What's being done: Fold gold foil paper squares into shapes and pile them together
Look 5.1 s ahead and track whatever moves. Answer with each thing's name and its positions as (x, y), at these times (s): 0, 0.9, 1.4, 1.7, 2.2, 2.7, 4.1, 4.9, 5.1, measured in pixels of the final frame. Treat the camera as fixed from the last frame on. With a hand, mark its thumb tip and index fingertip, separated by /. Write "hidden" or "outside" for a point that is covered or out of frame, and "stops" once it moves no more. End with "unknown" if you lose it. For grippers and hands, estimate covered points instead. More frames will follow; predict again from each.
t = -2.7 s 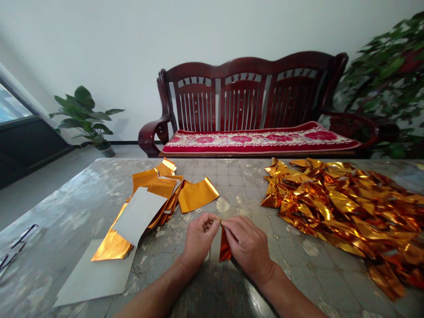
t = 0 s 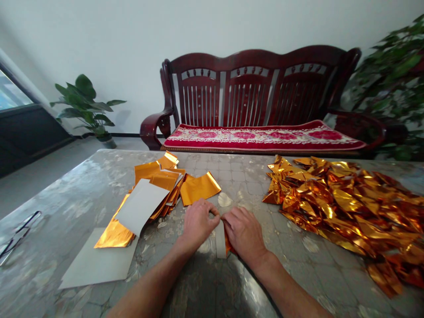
gold foil paper piece: (223, 238) (231, 241) (222, 230) (218, 228) (217, 228) (218, 228) (220, 227) stops
left hand: (216, 215)/(216, 216) (220, 246)/(228, 244) (214, 233)/(214, 236) (209, 231)/(208, 232) (210, 231)/(210, 234) (214, 230)/(211, 223) (218, 239)/(224, 233) (210, 230)/(215, 216) (213, 231)/(216, 228)
right hand: (226, 219)/(224, 223) (236, 226)/(228, 234) (230, 224)/(222, 227) (225, 226)/(222, 224) (222, 223)/(220, 225) (223, 226)/(223, 227) (224, 222)/(223, 223) (228, 223)/(224, 225) (231, 225)/(227, 224)

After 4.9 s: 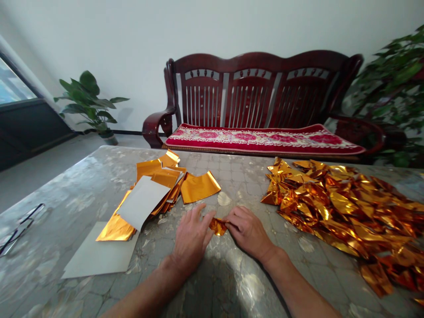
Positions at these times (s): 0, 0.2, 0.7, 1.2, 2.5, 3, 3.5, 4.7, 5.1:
gold foil paper piece: (218, 226) (221, 225) (217, 223) (216, 223) (218, 217) (223, 220) (222, 220) (216, 221) (217, 228)
left hand: (209, 228)/(214, 214) (212, 228)/(215, 226) (214, 238)/(222, 232) (214, 240)/(221, 236) (217, 236)/(228, 223) (215, 235)/(226, 227) (217, 234)/(224, 228) (213, 223)/(218, 223) (211, 220)/(214, 224)
right hand: (227, 221)/(223, 223) (230, 223)/(226, 222) (226, 226)/(222, 224) (225, 224)/(226, 223) (230, 215)/(227, 213) (229, 211)/(228, 214) (229, 216)/(229, 216) (224, 223)/(222, 227) (223, 225)/(219, 226)

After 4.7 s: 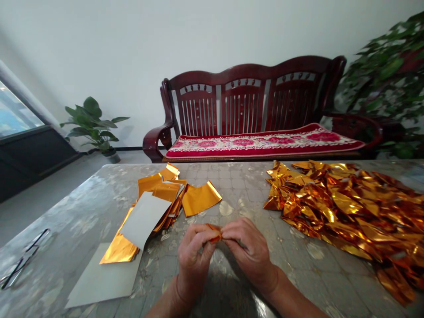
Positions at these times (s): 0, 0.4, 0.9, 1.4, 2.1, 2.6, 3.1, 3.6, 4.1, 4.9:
gold foil paper piece: (217, 233) (218, 241) (218, 248) (219, 244) (213, 260) (216, 242) (221, 238) (224, 236) stops
left hand: (214, 236)/(219, 236) (212, 232)/(215, 237) (210, 231)/(213, 238) (212, 226)/(214, 234) (219, 234)/(217, 241) (209, 229)/(210, 227) (215, 240)/(216, 242) (223, 249)/(232, 244) (228, 247)/(229, 247) (224, 256)/(232, 245)
right hand: (225, 235)/(222, 239) (224, 237)/(219, 239) (224, 238)/(217, 236) (225, 235)/(217, 229) (221, 239)/(223, 240) (232, 231)/(233, 237) (235, 229)/(236, 234) (233, 229)/(234, 224) (231, 229)/(231, 230) (230, 228)/(232, 229)

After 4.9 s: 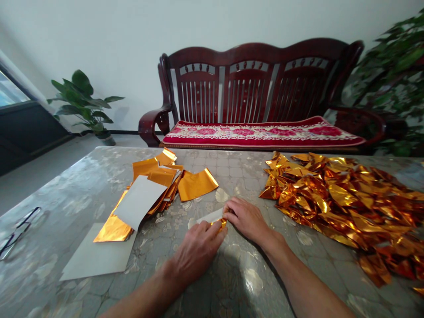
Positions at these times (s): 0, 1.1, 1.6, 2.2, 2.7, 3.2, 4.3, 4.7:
left hand: (217, 239)/(226, 230) (212, 239)/(220, 230) (211, 236)/(221, 225) (202, 237)/(214, 232) (213, 238)/(222, 226) (212, 237)/(219, 226) (211, 223)/(215, 219) (211, 224)/(211, 224)
right hand: (225, 214)/(227, 214) (226, 214)/(226, 219) (226, 218)/(225, 223) (230, 217)/(224, 221) (224, 221)/(226, 222) (225, 219)/(225, 223) (225, 213)/(222, 213) (230, 216)/(223, 216)

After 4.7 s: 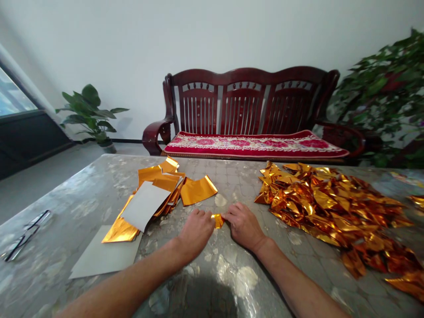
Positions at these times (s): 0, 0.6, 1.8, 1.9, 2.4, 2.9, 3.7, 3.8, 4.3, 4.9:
gold foil paper piece: (218, 220) (218, 220) (223, 215) (223, 214) (217, 204) (225, 214) (219, 210) (219, 209) (221, 210) (223, 212)
left hand: (212, 226)/(211, 227) (214, 221)/(211, 215) (222, 211)/(221, 218) (221, 210)/(221, 217) (217, 207)/(218, 204) (217, 209)/(223, 199) (217, 205)/(214, 207) (219, 206)/(216, 207) (220, 208)/(221, 211) (215, 200)/(217, 208)
right hand: (228, 218)/(222, 219) (227, 213)/(228, 211) (227, 207)/(226, 212) (228, 204)/(225, 208) (220, 206)/(217, 201) (225, 202)/(217, 204) (221, 209)/(217, 206) (222, 208)/(217, 206) (226, 206)/(220, 207) (224, 204)/(222, 212)

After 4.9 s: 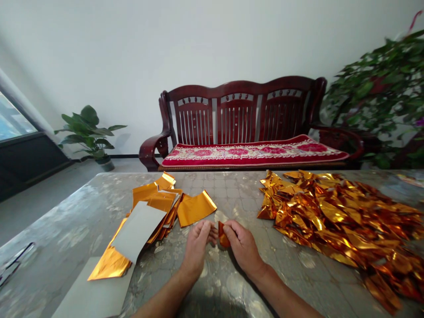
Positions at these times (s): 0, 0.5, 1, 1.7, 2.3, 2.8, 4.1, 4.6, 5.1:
gold foil paper piece: (223, 234) (222, 239) (223, 239) (219, 224) (222, 225) (221, 224) stops
left hand: (213, 221)/(216, 229) (218, 227)/(217, 229) (218, 227)/(215, 231) (209, 219)/(205, 222) (214, 226)/(210, 229) (213, 225)/(209, 228) (215, 226)/(215, 224) stops
right hand: (224, 225)/(222, 233) (223, 228)/(224, 241) (221, 228)/(221, 239) (227, 222)/(228, 220) (232, 219)/(230, 217) (232, 218)/(230, 219) (230, 228)/(225, 225) stops

